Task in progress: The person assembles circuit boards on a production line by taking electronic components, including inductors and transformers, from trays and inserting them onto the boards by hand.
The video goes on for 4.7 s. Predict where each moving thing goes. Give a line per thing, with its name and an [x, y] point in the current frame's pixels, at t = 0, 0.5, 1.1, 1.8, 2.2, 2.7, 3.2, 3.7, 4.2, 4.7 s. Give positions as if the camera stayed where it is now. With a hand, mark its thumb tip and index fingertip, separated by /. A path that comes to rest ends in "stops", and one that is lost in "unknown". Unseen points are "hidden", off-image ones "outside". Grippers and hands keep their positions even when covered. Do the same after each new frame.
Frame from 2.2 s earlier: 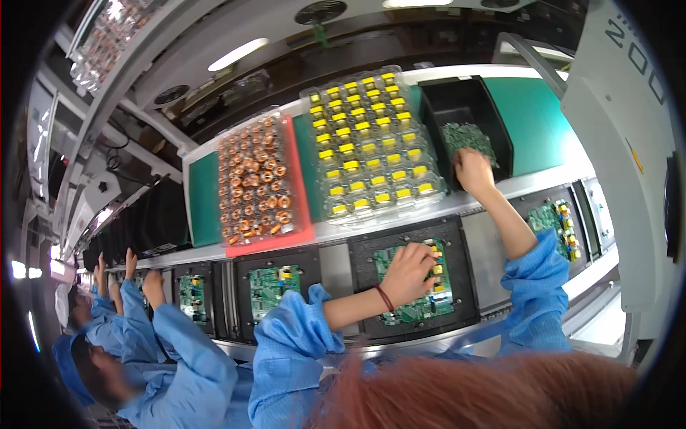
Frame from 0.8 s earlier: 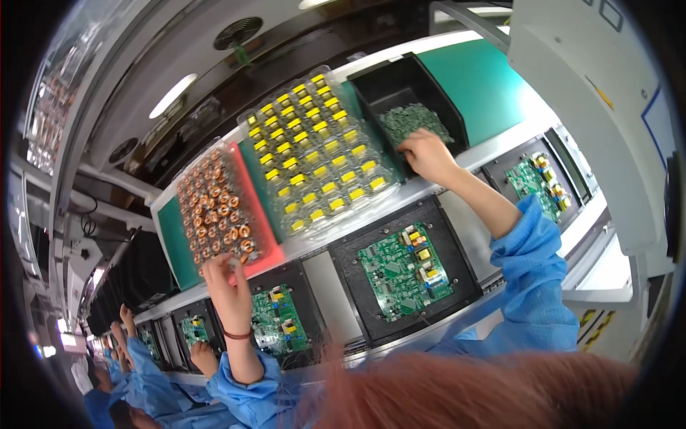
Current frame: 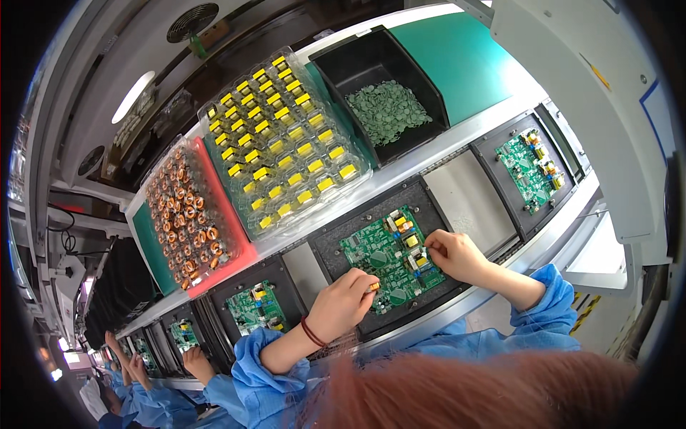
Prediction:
copper coil inductor: [374, 286] [390, 280] [436, 259] hidden hidden hidden hidden hidden hidden hidden
yellow transformer: hidden hidden hidden hidden hidden [272, 160] [452, 197] [477, 258] [470, 252] [466, 247]
left hand: [374, 295]/[375, 283] [389, 290]/[390, 277] [435, 268]/[436, 260] [433, 266]/[437, 256] [305, 285]/[309, 269] [224, 265]/[218, 256] [220, 259]/[215, 249] stops
right hand: [432, 253]/[431, 249] [436, 254]/[435, 250] [452, 239]/[446, 231] [419, 228]/[415, 222] [277, 185]/[292, 181] [268, 170]/[287, 159] [457, 181]/[442, 184] [483, 265]/[474, 248] [483, 259]/[471, 248] [476, 260]/[465, 246]

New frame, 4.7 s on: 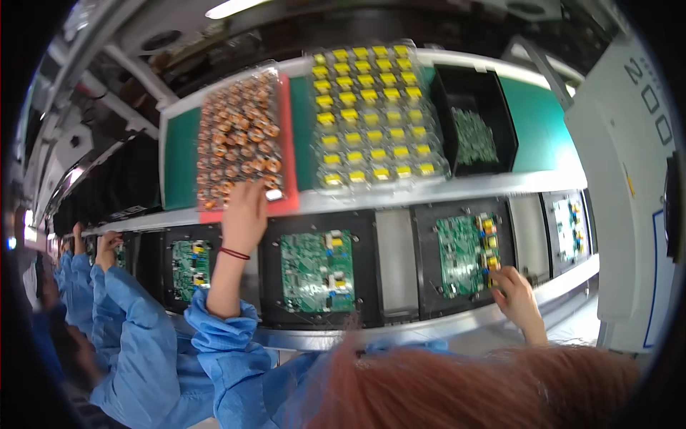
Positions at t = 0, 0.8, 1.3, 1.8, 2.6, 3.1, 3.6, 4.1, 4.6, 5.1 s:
copper coil inductor: hidden hidden hidden hidden hidden [331, 216] [380, 245] [388, 249] [402, 247] [402, 247]
left hand: [263, 197]/[262, 183] [261, 195]/[244, 168] unknown
right hand: [496, 294]/[493, 279] [460, 208]/[450, 175] unknown

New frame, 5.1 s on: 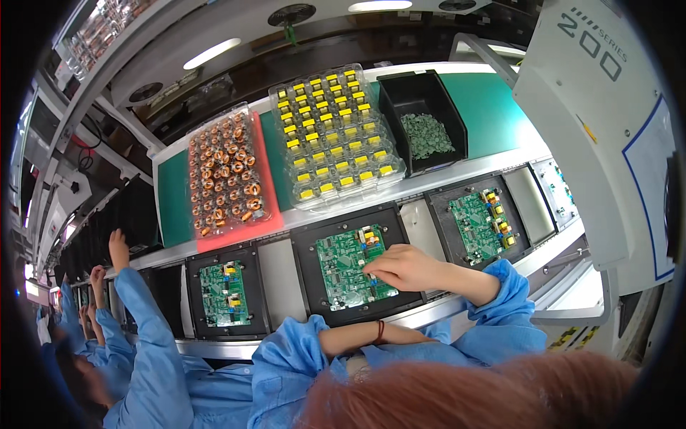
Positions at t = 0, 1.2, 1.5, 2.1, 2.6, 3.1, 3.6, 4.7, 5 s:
yellow transformer: hidden [311, 142] [311, 142] [311, 142] [311, 141] [341, 159] [407, 239] [433, 229] [433, 229]
copper coil inductor: hidden hidden hidden hidden hidden hidden [241, 200] [418, 267] [425, 267]
left hand: [436, 344]/[435, 343] [233, 201]/[223, 183] [235, 202]/[223, 188] [234, 204]/[229, 194] [246, 221]/[245, 212] [259, 211]/[251, 205] [246, 203]/[240, 198] [415, 275]/[414, 268] [424, 272]/[424, 268]
right hand: [375, 277]/[368, 272] [395, 233]/[391, 225] [396, 236]/[392, 230] [394, 222]/[383, 209] [306, 145]/[325, 137] [354, 157]/[349, 156] [415, 253]/[408, 238] [423, 237]/[414, 221] [419, 165]/[417, 152]

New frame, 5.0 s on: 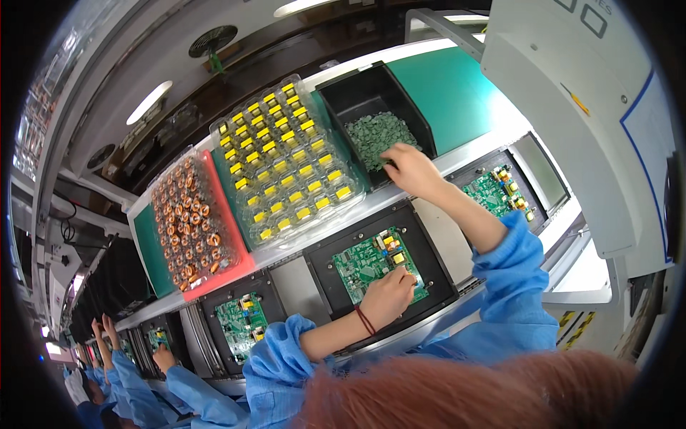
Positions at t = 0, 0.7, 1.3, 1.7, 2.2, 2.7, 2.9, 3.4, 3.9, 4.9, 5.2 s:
yellow transformer: hidden hidden hidden hidden hidden hidden hidden hidden [271, 147] [453, 278] [452, 275]
copper coil inductor: hidden hidden hidden hidden hidden hidden hidden hidden hidden [197, 240] [217, 256]
left hand: [413, 287]/[411, 283] [418, 284]/[417, 275] [239, 289]/[232, 277] [242, 252]/[238, 237] [230, 197]/[242, 182] [230, 193]/[239, 180] [222, 192]/[233, 180] [196, 231]/[197, 223] [216, 258]/[212, 246] [205, 242]/[199, 237] [223, 256]/[217, 249]
right hand: [386, 170]/[381, 156] [374, 159]/[372, 157] [426, 197]/[423, 189] [439, 259]/[439, 254] [437, 264]/[438, 260] [436, 262]/[435, 260] [437, 260]/[430, 255] [288, 171]/[296, 166] [267, 147]/[283, 142] [457, 291]/[452, 277] [459, 284]/[451, 272]

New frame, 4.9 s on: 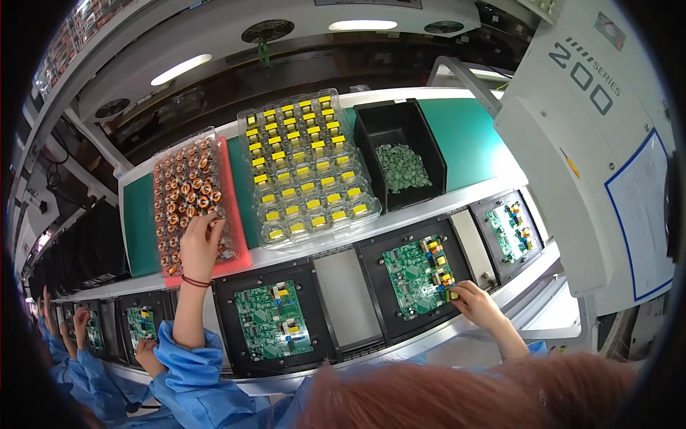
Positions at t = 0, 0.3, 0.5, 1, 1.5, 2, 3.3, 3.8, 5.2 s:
copper coil inductor: [212, 220] [236, 241] [240, 252] [294, 295] [302, 290] [306, 288] hidden hidden hidden
yellow transformer: hidden hidden hidden [264, 177] [264, 177] [264, 177] [264, 177] [262, 165] [350, 303]
left hand: [221, 224]/[214, 217] [243, 242]/[238, 233] [250, 254]/[246, 245] [297, 303]/[296, 293] [304, 296]/[301, 290] [310, 294]/[305, 290] [321, 289]/[321, 280] [256, 189]/[270, 179] [337, 311]/[342, 293]
right hand: [456, 305]/[453, 292] [458, 300]/[452, 288] [459, 297]/[453, 287] [390, 176]/[386, 167] [385, 175]/[381, 169] [385, 177]/[383, 173] [392, 155]/[396, 152] [401, 161]/[402, 159] [348, 262]/[346, 258]

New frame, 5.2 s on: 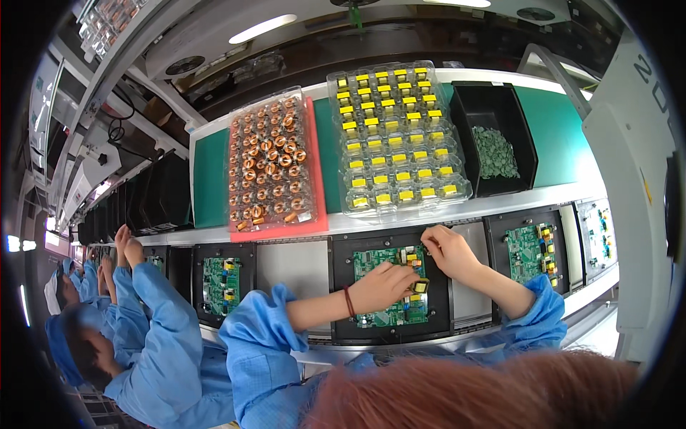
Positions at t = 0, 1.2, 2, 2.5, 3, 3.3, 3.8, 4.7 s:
yellow transformer: [420, 286] [426, 274] [434, 273] [439, 273] [447, 273] [447, 273] hidden hidden
left hand: [406, 293]/[416, 275] [420, 284]/[419, 271] [428, 283]/[428, 271] [422, 283]/[426, 274] [364, 295]/[359, 284] [370, 294]/[364, 284] [316, 294]/[311, 284] [252, 220]/[251, 206]
right hand: [427, 243]/[426, 240] [436, 255]/[434, 249] [447, 256]/[445, 254] [452, 256]/[449, 253] [460, 255]/[457, 253] [461, 253]/[459, 251] [494, 184]/[491, 180] [489, 168]/[488, 164]

